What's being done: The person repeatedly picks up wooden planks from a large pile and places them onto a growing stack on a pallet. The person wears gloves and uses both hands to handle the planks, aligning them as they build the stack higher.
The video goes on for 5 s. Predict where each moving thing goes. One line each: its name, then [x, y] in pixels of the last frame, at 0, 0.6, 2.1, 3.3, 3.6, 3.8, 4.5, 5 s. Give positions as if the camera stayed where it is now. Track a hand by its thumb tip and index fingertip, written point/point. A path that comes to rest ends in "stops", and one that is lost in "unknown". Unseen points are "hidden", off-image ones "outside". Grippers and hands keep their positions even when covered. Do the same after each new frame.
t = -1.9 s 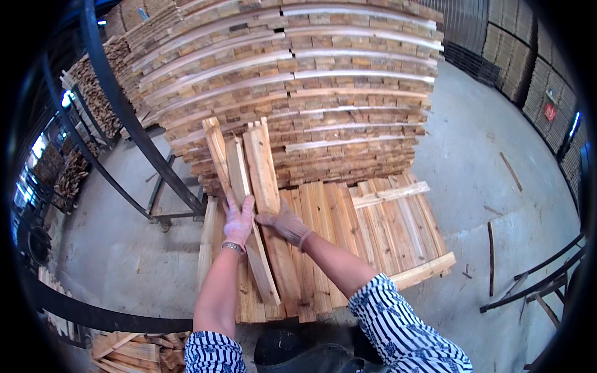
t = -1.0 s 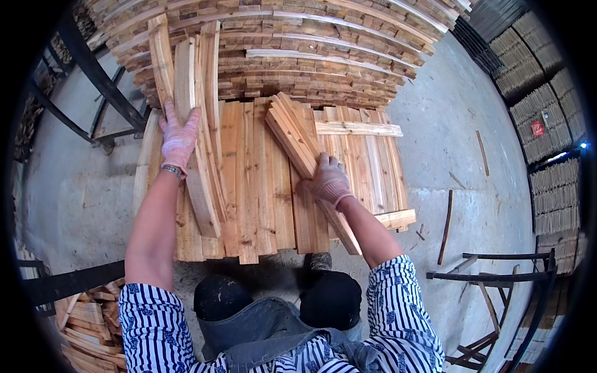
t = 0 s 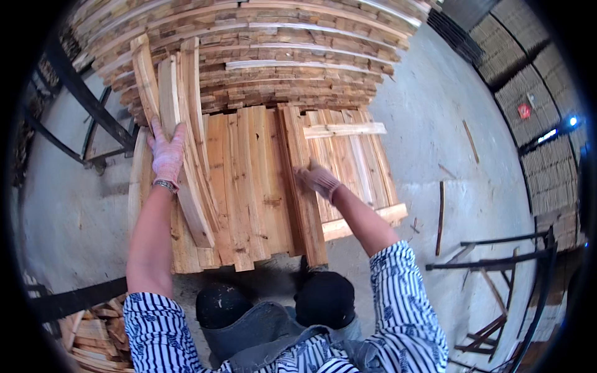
bundle of pale wooden planks: [181, 145] [179, 133] [174, 109] [338, 180] [337, 177] [338, 177] [350, 173] [360, 177]
small bunch of reddish wooden planks: [303, 182] [324, 179] stops
left hand: [182, 123]/[151, 116] [179, 124]/[151, 115] [186, 143]/[171, 121] [262, 212]/[235, 183] unknown
right hand: [293, 173]/[304, 165] [313, 173]/[317, 161] [204, 186]/[247, 123] [334, 192]/[346, 176] [332, 181]/[331, 173] [326, 175]/[335, 166] [334, 172]/[343, 159] [338, 167]/[351, 160]

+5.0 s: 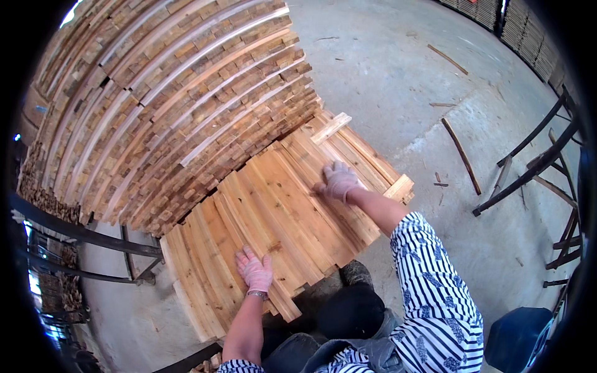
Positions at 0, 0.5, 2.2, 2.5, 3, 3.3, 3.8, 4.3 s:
narrow wooden plank: [252, 259] [296, 206] hidden hidden hidden hidden hidden hidden
left hand: [267, 258]/[242, 247] [273, 231]/[269, 216] unknown
right hand: [317, 186]/[327, 170] [284, 210]/[296, 193] outside unknown

